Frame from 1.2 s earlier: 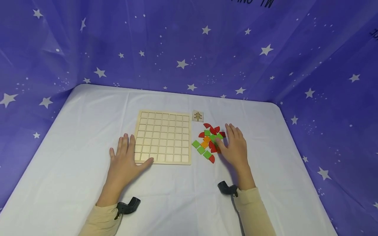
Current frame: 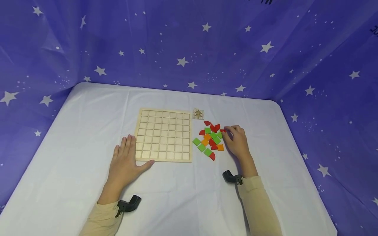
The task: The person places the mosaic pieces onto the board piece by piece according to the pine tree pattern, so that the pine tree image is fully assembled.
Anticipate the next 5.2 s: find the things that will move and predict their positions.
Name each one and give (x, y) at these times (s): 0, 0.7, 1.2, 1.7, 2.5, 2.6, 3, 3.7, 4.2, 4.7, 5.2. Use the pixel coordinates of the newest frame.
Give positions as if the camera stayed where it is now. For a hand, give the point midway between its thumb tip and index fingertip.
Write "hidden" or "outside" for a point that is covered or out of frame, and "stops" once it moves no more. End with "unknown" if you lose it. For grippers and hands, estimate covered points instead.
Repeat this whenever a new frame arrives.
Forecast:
right hand: (223, 131) (225, 130) (225, 129) (223, 129) (220, 126) (218, 126) (215, 131) (212, 141) (209, 141) (216, 127) (212, 126)

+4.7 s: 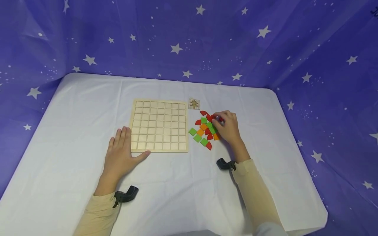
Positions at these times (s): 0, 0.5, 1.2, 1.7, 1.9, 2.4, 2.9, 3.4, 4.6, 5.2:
red triangle mosaic piece: (209, 117) (209, 117) (208, 116) (207, 115) (207, 115) (206, 115) (206, 114) (199, 110) (164, 103) (163, 102)
right hand: (212, 118) (208, 117) (205, 116) (204, 115) (204, 114) (203, 115) (204, 116) (195, 111) (160, 105) (159, 105)

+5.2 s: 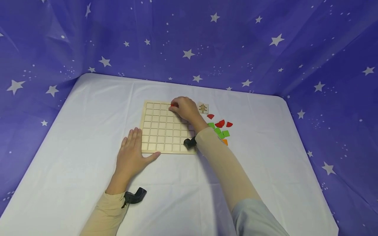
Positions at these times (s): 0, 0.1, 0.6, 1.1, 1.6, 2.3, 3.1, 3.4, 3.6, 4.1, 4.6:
right hand: (169, 107) (168, 107) (168, 107) (168, 107) (168, 106) (169, 106) (186, 97) (205, 102) (215, 108) (232, 118) (228, 123)

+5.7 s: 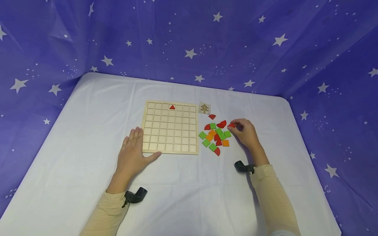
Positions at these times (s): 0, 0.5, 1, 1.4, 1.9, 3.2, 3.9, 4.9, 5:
red quarter-circle mosaic piece: (233, 125) (233, 125) (232, 126) (232, 124) (217, 119) (172, 111) (167, 112) stops
right hand: (230, 125) (228, 125) (229, 127) (228, 125) (213, 120) (169, 114) (163, 116) stops

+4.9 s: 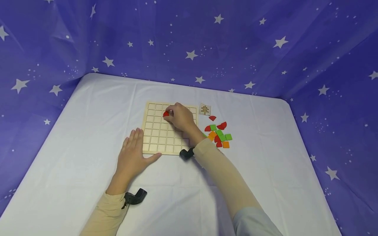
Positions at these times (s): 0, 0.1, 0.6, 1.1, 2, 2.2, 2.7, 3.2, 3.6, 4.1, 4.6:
right hand: (163, 115) (163, 114) (163, 113) (161, 114) (163, 113) (169, 113) (198, 120) (211, 126) stops

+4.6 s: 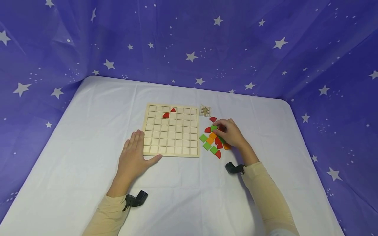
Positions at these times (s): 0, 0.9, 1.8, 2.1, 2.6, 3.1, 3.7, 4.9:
green square mosaic piece: (214, 128) (214, 126) (183, 117) (176, 116) stops
right hand: (213, 128) (211, 126) (179, 119) (172, 118) (170, 117) (170, 117) (170, 116) (173, 115)

